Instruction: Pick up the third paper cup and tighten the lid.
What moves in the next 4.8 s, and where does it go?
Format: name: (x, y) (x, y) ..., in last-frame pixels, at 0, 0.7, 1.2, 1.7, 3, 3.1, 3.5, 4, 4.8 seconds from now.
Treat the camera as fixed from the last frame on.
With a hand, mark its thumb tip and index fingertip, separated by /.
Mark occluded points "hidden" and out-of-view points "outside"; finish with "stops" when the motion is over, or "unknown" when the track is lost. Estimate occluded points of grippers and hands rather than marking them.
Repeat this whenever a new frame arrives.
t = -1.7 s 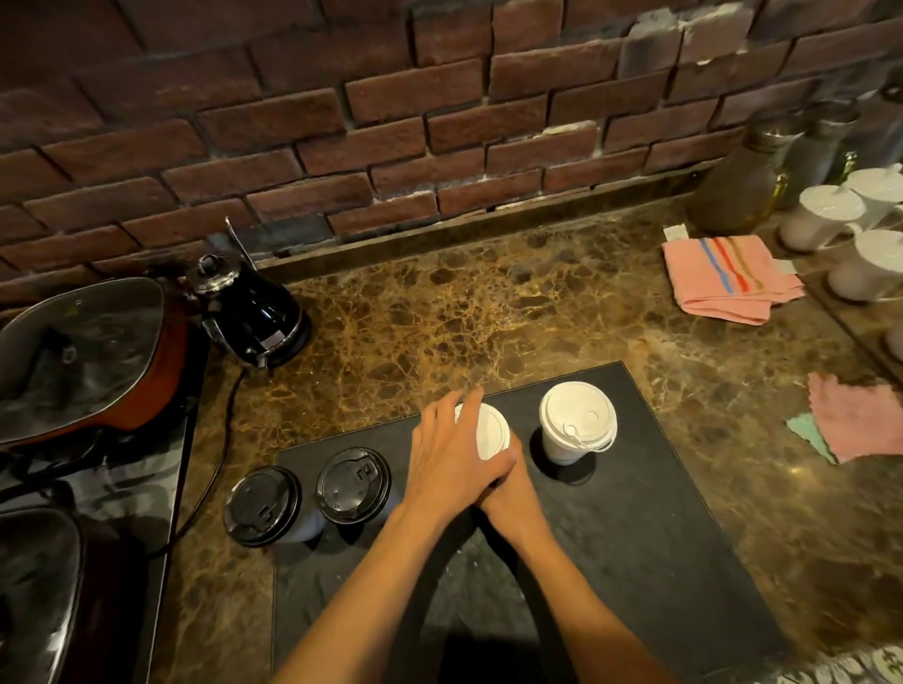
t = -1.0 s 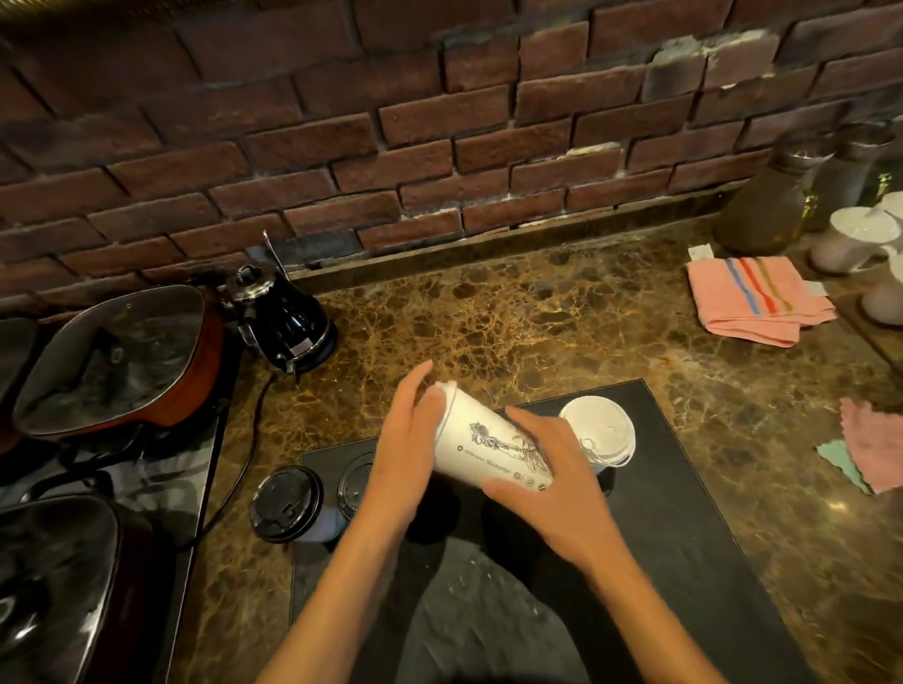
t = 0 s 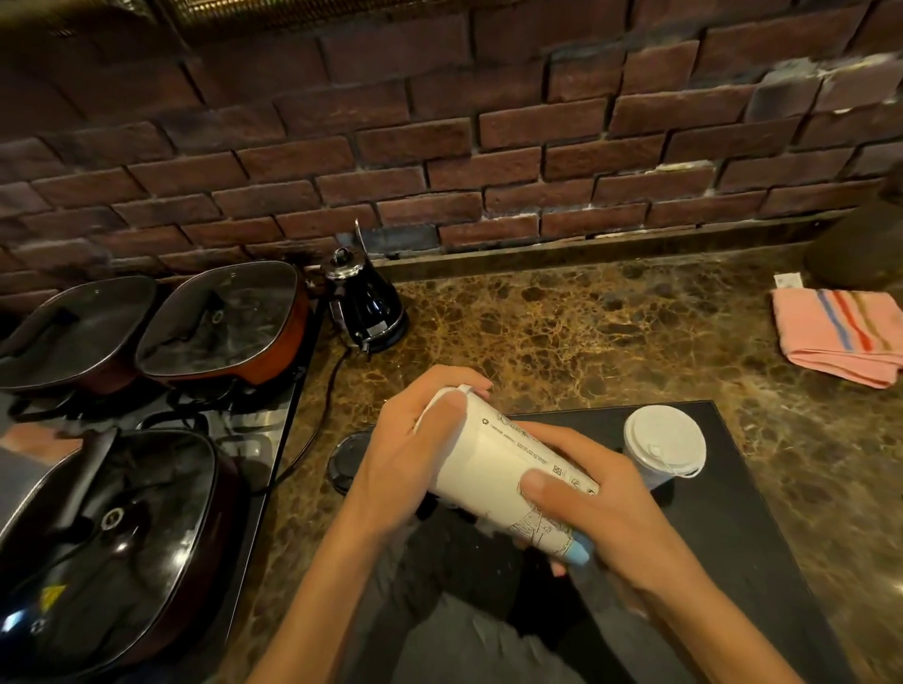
paper cup with white lid: (505, 477) (485, 452) (469, 437) (543, 429) (604, 477) (600, 476) (586, 468) (583, 465) (579, 450)
left hand: (461, 389)/(490, 385) (445, 386)/(468, 383) (426, 374)/(448, 370) (472, 360)/(507, 361) (584, 441)/(578, 431) (570, 431)/(576, 426) (552, 441)/(566, 428) (535, 432)/(552, 425) (502, 416)/(528, 409)
right hand: (526, 483)/(506, 426) (496, 504)/(493, 402) (474, 501)/(482, 390) (551, 469)/(547, 395) (642, 405)/(606, 405) (642, 387)/(604, 396) (643, 375)/(603, 379) (653, 375)/(622, 382) (655, 378)/(611, 387)

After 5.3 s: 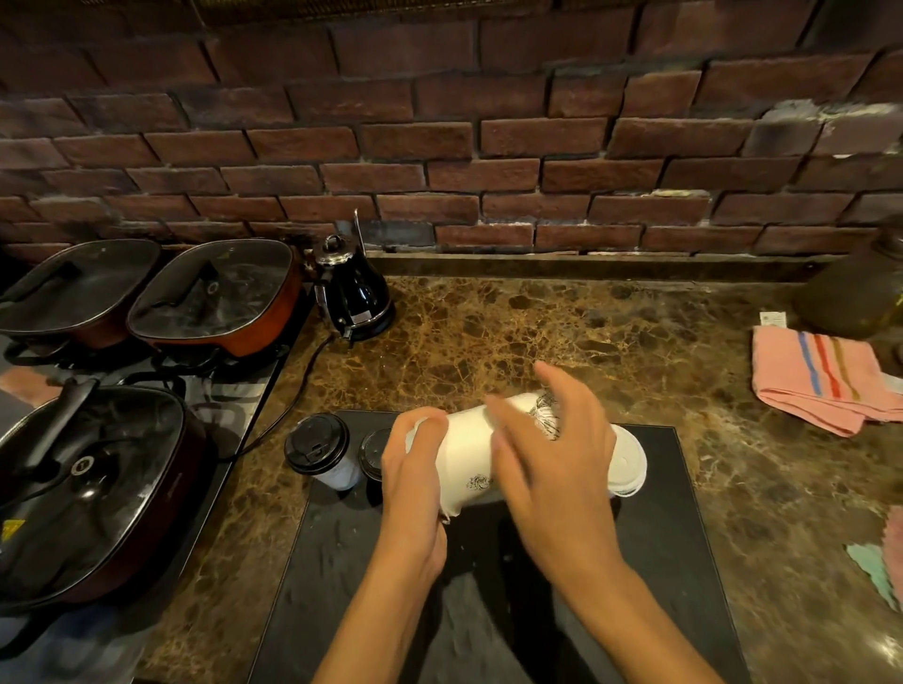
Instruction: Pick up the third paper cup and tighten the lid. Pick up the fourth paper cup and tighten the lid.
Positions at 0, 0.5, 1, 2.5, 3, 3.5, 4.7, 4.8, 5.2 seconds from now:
paper cup with white lid: (474, 451) (487, 447) (499, 448) (479, 470) (504, 469) stops
paper cup with white lid: (625, 463) (625, 463) (625, 463) (625, 463) (625, 463) (625, 463) (623, 448) (629, 443) (636, 421)
left hand: (447, 420)/(453, 413) (433, 421)/(456, 394) (464, 452)/(479, 438) (455, 471)/(459, 472) (446, 486)/(442, 483) (514, 455)/(495, 414) (632, 436)/(605, 394) (626, 411)/(606, 380) (573, 377)/(585, 375)
right hand: (505, 434)/(495, 402) (470, 459)/(494, 396) (520, 439)/(503, 419) (507, 471)/(495, 461) (509, 474)/(512, 455) (580, 480)/(590, 438) (586, 487)/(607, 439) (594, 487)/(622, 426) (633, 468)/(646, 382)

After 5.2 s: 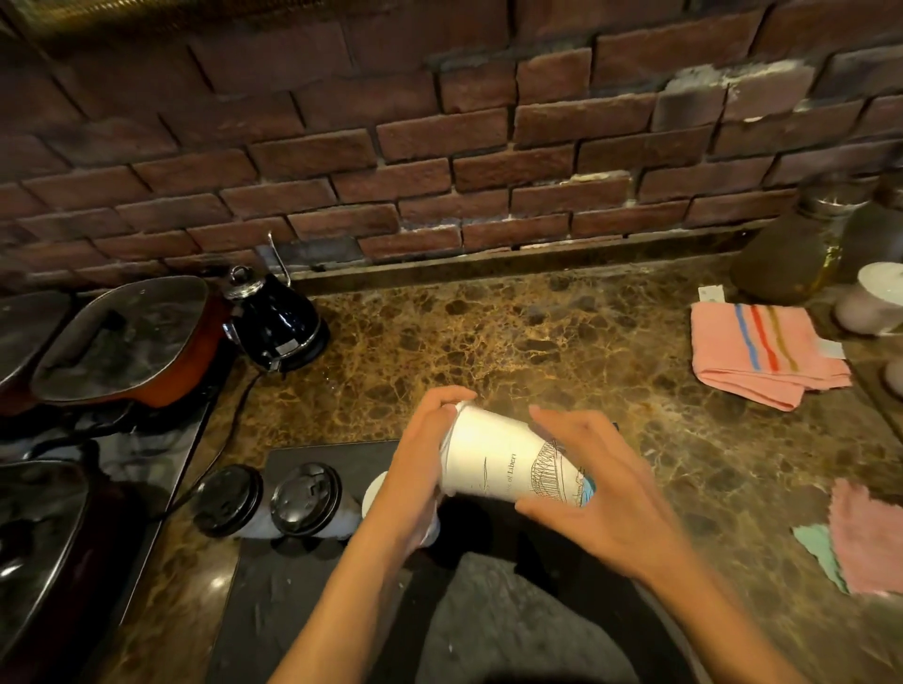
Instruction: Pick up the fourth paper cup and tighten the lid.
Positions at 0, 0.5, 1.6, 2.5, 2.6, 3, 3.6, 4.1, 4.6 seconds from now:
paper cup with white lid: (512, 458) (481, 453) (494, 464) (473, 444) (474, 446) (478, 424) (477, 393) (481, 399) (528, 403)
left hand: (460, 407)/(479, 401) (431, 396)/(448, 388) (429, 383)/(464, 387) (428, 377)/(454, 369) (430, 373)/(455, 370) (459, 386)/(475, 385) (455, 389)/(479, 371) (446, 381)/(494, 374) (464, 399)/(497, 379)
right hand: (522, 506)/(532, 406) (495, 502)/(477, 409) (503, 501)/(491, 411) (483, 504)/(469, 405) (485, 499)/(468, 403) (507, 389)/(497, 331) (498, 311)/(482, 316) (501, 316)/(485, 308) (613, 337)/(575, 324)

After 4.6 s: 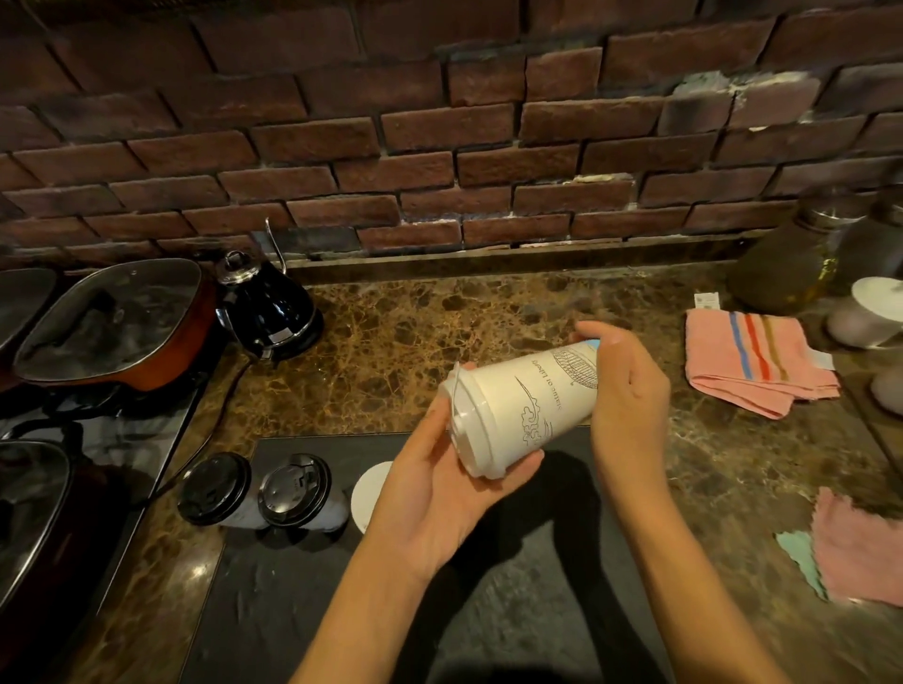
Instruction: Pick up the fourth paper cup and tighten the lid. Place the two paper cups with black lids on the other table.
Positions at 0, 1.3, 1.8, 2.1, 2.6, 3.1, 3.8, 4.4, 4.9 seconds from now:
paper cup with white lid: (526, 402) (539, 461) (527, 503) stops
left hand: (462, 395)/(496, 376) (501, 452)/(520, 442) (494, 496)/(506, 494) (491, 499)/(503, 495) (488, 493)/(477, 469) (266, 526)/(256, 506) (216, 525)/(162, 475) (249, 512)/(205, 457) (247, 508)/(202, 457)
right hand: (614, 339)/(577, 325) (570, 458)/(554, 436) (554, 500)/(537, 483) (554, 504)/(537, 486) (573, 498)/(580, 461) (417, 535)/(413, 496) (248, 537)/(325, 473) (261, 512)/(337, 455) (263, 507)/(331, 446)

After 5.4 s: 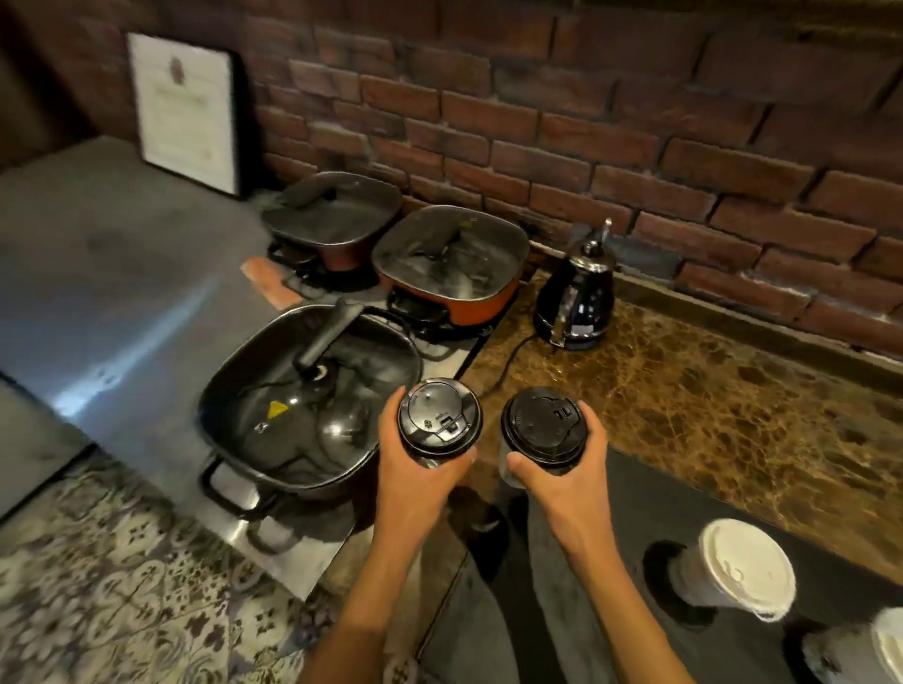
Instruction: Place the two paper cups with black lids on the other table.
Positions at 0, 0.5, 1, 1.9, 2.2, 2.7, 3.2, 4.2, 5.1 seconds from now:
paper cup with black lid: (439, 422) outside hidden hidden hidden hidden hidden hidden hidden
paper cup with black lid: (542, 432) (200, 619) hidden hidden hidden hidden hidden hidden hidden
left hand: (479, 455)/(413, 386) outside unknown
right hand: (502, 458)/(574, 397) outside/(196, 555) unknown

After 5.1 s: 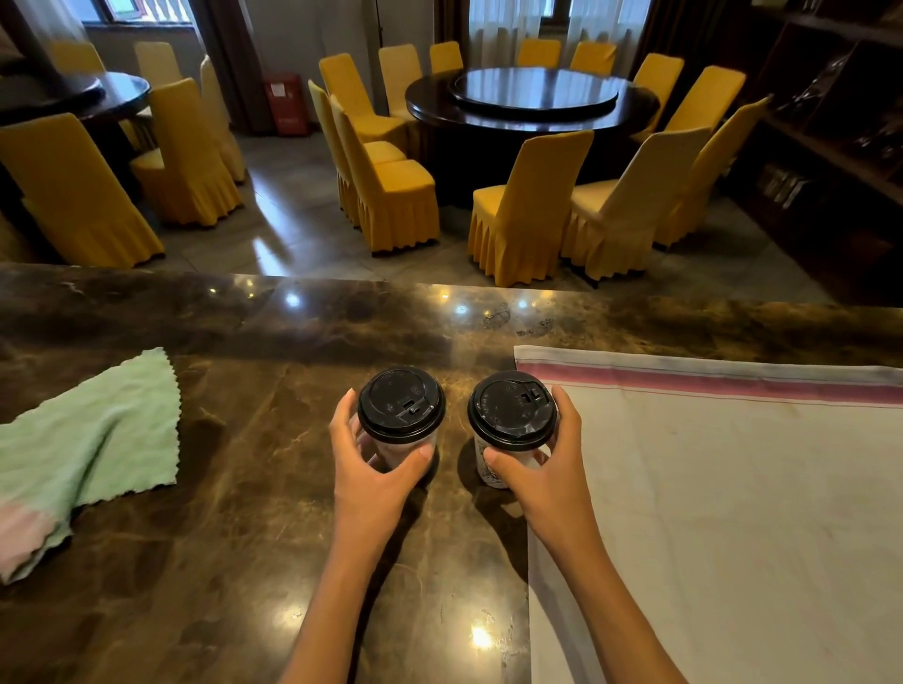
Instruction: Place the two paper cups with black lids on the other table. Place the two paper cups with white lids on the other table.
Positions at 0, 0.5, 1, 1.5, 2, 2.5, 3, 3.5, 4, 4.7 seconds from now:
left hand: (429, 449)/(354, 389) (423, 456)/(349, 395) (457, 480)/(409, 389) outside unknown
right hand: (480, 454)/(542, 386) (484, 458)/(553, 391) (598, 518)/(655, 452) unknown

